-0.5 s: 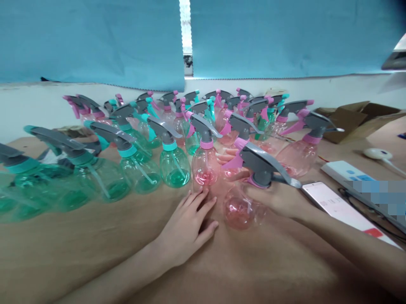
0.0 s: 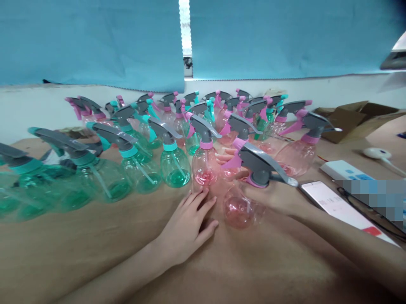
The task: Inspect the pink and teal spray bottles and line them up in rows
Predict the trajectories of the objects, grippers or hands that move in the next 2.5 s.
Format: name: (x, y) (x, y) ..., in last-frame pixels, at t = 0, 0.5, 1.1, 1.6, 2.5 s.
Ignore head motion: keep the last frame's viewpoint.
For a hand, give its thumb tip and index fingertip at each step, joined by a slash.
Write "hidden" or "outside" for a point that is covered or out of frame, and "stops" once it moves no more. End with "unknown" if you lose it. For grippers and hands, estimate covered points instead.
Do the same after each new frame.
pink spray bottle with grey head: (250, 191) (256, 191) (263, 190) (277, 157) (271, 149)

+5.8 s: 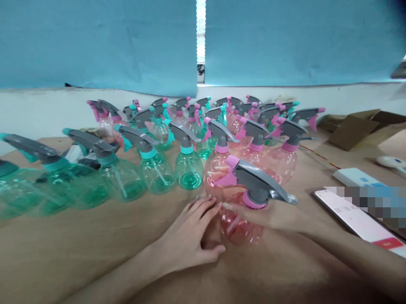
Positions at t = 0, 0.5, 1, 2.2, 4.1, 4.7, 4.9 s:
left hand: (219, 251)/(223, 213) (219, 251)/(224, 209) (219, 250)/(222, 211) (219, 250)/(224, 214) (219, 248)/(223, 215) (221, 239)/(223, 213) (221, 238)/(223, 213)

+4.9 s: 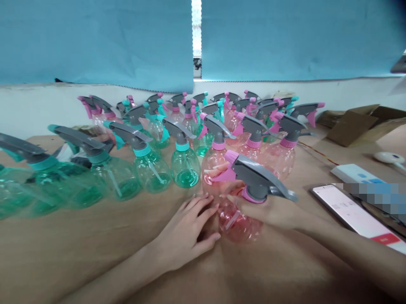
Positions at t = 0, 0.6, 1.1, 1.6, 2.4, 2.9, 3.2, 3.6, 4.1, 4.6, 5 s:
pink spray bottle with grey head: (249, 203) (253, 204) (264, 205) (263, 204) stops
right hand: (232, 199)/(232, 202) (241, 197)/(247, 199) (250, 200)/(244, 197) (247, 199)/(239, 193) (246, 197)/(241, 192) (244, 194)/(244, 197) (242, 193)/(238, 193) (242, 193)/(234, 189) (244, 196)/(244, 200) (253, 196)/(264, 203) (249, 195)/(246, 200)

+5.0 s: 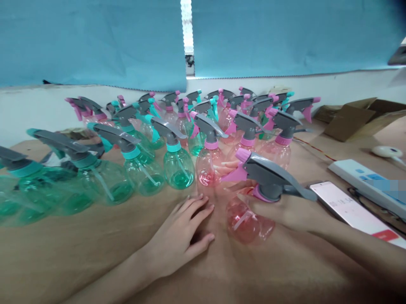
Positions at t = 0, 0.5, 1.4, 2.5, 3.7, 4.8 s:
pink spray bottle with grey head: (258, 203) (258, 203) (259, 204) (259, 204) hidden (349, 154)
left hand: (211, 236)/(215, 208) (212, 237)/(216, 209) (211, 237)/(215, 209) (210, 236)/(215, 209) (211, 234)/(215, 208) (249, 232)/(252, 210)

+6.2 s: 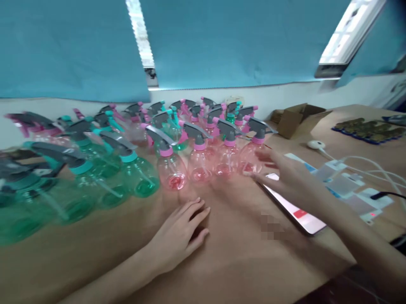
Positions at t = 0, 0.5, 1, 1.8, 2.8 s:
teal spray bottle with grey head: (91, 177) (91, 177) (98, 185) (110, 246) (176, 217)
left hand: (204, 230)/(211, 212) (111, 219)/(116, 206) (120, 187)/(100, 183) (155, 252)/(135, 222) (175, 246)/(169, 222)
right hand: (249, 173)/(252, 153) (150, 200)/(148, 202) (118, 222)/(118, 225) (110, 262)/(113, 208) (174, 198)/(173, 187)

